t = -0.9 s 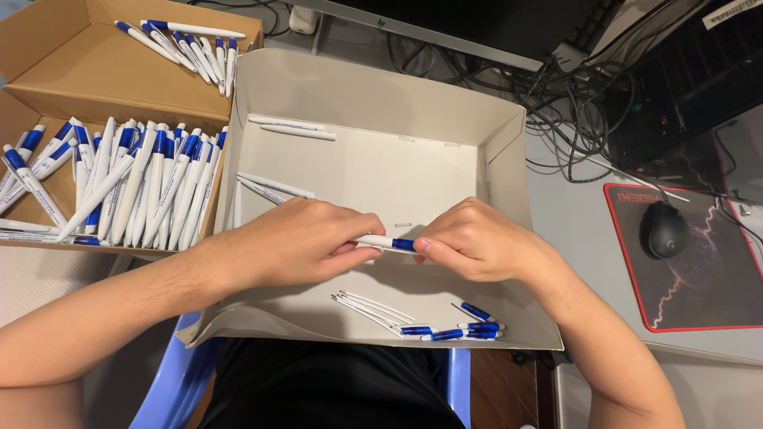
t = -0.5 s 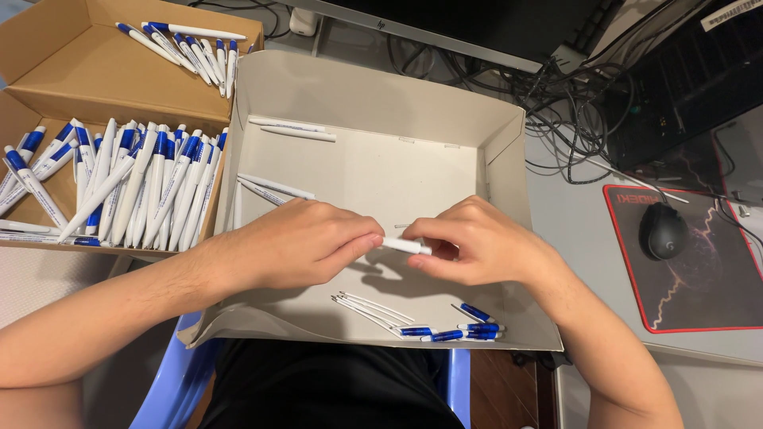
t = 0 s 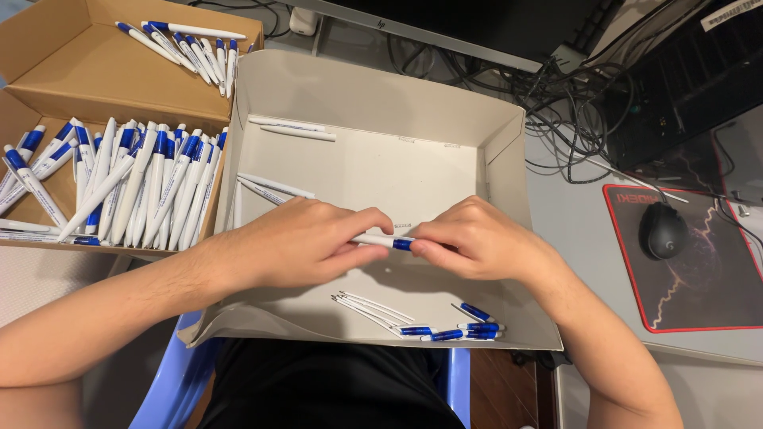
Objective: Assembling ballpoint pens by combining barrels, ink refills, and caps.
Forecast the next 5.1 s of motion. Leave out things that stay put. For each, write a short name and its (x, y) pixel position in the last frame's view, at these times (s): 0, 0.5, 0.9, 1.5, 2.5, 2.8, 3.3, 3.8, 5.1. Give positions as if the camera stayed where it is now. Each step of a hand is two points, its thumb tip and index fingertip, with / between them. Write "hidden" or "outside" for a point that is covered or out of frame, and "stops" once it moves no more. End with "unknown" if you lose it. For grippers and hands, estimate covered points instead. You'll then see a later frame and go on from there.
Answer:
left hand: (376, 249)/(382, 240) (372, 246)/(384, 244) (374, 249)/(379, 247) (372, 243)/(382, 242) (368, 253)/(380, 250) (374, 249)/(369, 257) (372, 257)/(387, 241) (373, 250)/(395, 240) (373, 253)/(386, 242)
right hand: (415, 241)/(435, 261) (409, 248)/(424, 257) (411, 243)/(433, 264) (410, 248)/(431, 260) (410, 249)/(454, 266) (407, 256)/(415, 253) (413, 244)/(429, 262) (408, 252)/(412, 249) (413, 243)/(432, 262)

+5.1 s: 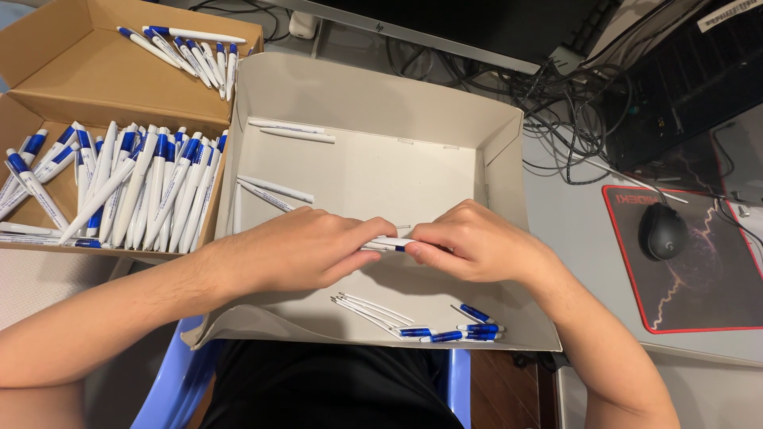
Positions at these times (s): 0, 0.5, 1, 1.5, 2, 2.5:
white ballpoint pen with blue cap: (381, 243) (383, 241) (384, 241) (356, 249) (335, 143) (216, 43)
left hand: (372, 254)/(385, 243) (372, 250)/(379, 250) (375, 251)/(385, 247) (384, 293)/(325, 260) (336, 175)/(331, 177) (228, 7)/(235, 28)
right hand: (412, 244)/(431, 264) (411, 245)/(406, 241) (410, 247)/(426, 252) (413, 255)/(427, 266) (408, 259)/(428, 266) (407, 261)/(440, 265)

